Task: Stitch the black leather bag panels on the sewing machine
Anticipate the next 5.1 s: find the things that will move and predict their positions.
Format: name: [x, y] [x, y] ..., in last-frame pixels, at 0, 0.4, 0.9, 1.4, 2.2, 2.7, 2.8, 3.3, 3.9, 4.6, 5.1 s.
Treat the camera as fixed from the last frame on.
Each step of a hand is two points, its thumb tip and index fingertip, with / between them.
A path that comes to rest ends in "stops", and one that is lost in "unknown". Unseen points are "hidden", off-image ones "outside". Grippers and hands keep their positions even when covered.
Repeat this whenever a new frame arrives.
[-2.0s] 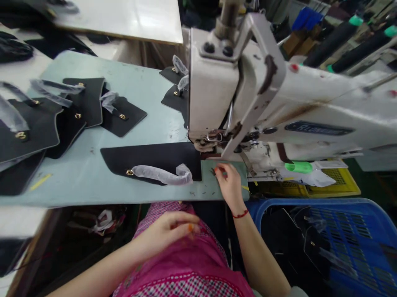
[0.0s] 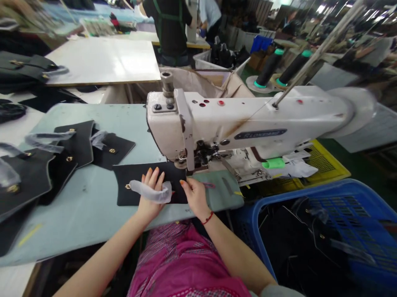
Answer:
black leather panel with wrapped handle: [151, 183] [153, 191] [152, 191] [153, 183] [158, 186] [158, 187] [158, 187] [152, 185] [150, 183] [147, 176] [151, 178]
left hand: [169, 192]/[166, 175] [168, 192]/[169, 187] [170, 189]/[169, 185] [169, 181]/[167, 177] [164, 177]/[166, 169] [163, 176]/[165, 169] [162, 177]/[165, 168] [160, 176]/[163, 174] [163, 173]/[165, 173] [166, 161]/[163, 156] [178, 189]/[182, 190]
right hand: [181, 181]/[179, 187] [183, 180]/[184, 190] [184, 176]/[189, 188] [184, 179]/[187, 189] [183, 188]/[182, 196] [183, 187]/[181, 197] [182, 188]/[181, 198] [183, 189]/[183, 199] [182, 185]/[182, 197] [180, 170]/[181, 184] [180, 168]/[180, 180]

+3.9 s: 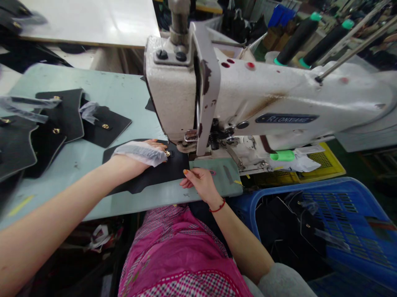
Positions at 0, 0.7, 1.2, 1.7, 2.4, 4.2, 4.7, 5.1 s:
black leather panel with wrapped handle: [148, 165] [144, 158] [150, 160] [147, 159] [147, 156] [153, 179] [153, 182] [180, 190]
left hand: [162, 156]/[165, 156] [166, 143]/[163, 137] [179, 174]/[182, 175] [180, 156]/[177, 166] [180, 151]/[173, 161] [172, 138]/[171, 128] unknown
right hand: [184, 170]/[182, 182] [182, 155]/[182, 169] [182, 152]/[181, 165] [184, 154]/[183, 166] [183, 162]/[179, 172] [177, 153]/[172, 160] [176, 155]/[177, 168] [180, 157]/[183, 168]

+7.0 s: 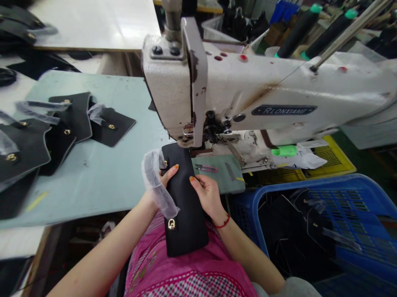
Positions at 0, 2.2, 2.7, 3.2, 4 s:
black leather panel with wrapped handle: [183, 198] [173, 160] [172, 158] [168, 155] [169, 154]
left hand: [179, 166]/[176, 163] [177, 142]/[173, 135] [181, 148]/[184, 143] [182, 145]/[182, 137] [181, 145]/[182, 136]
right hand: [190, 178]/[188, 185] [186, 150]/[187, 164] [188, 151]/[188, 161] [186, 150]/[184, 160] [186, 150]/[184, 159]

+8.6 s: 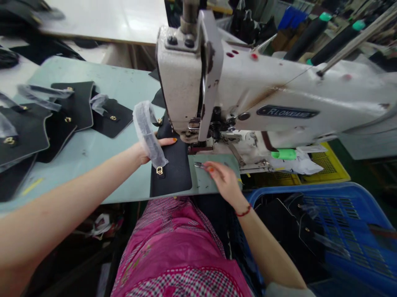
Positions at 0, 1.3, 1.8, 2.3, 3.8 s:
right hand: [216, 165]/[209, 163] [182, 151]/[187, 164] [183, 149]/[188, 162] [185, 151]/[184, 159] [194, 146]/[196, 153]

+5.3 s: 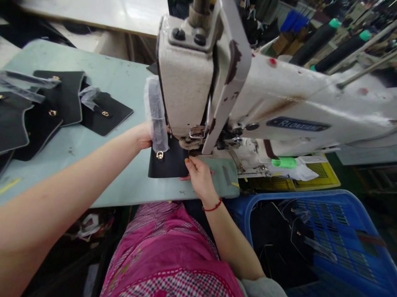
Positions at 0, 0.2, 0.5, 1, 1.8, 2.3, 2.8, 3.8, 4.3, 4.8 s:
black leather panel with wrapped handle: [169, 144] [168, 145] [168, 148] [169, 149] [166, 148] [164, 142] [159, 137] [152, 138] [150, 150] [149, 161]
left hand: [168, 128]/[169, 117] [168, 127]/[172, 124] [135, 161]/[159, 158] [176, 167]/[175, 166] [179, 166]/[177, 175] unknown
right hand: [185, 160]/[180, 164] [183, 166]/[177, 167] [184, 170]/[176, 168] [183, 177]/[177, 175] [185, 167]/[180, 177] [185, 156]/[180, 167] [186, 155]/[179, 163] [178, 176]/[174, 183] [180, 180]/[178, 184] unknown

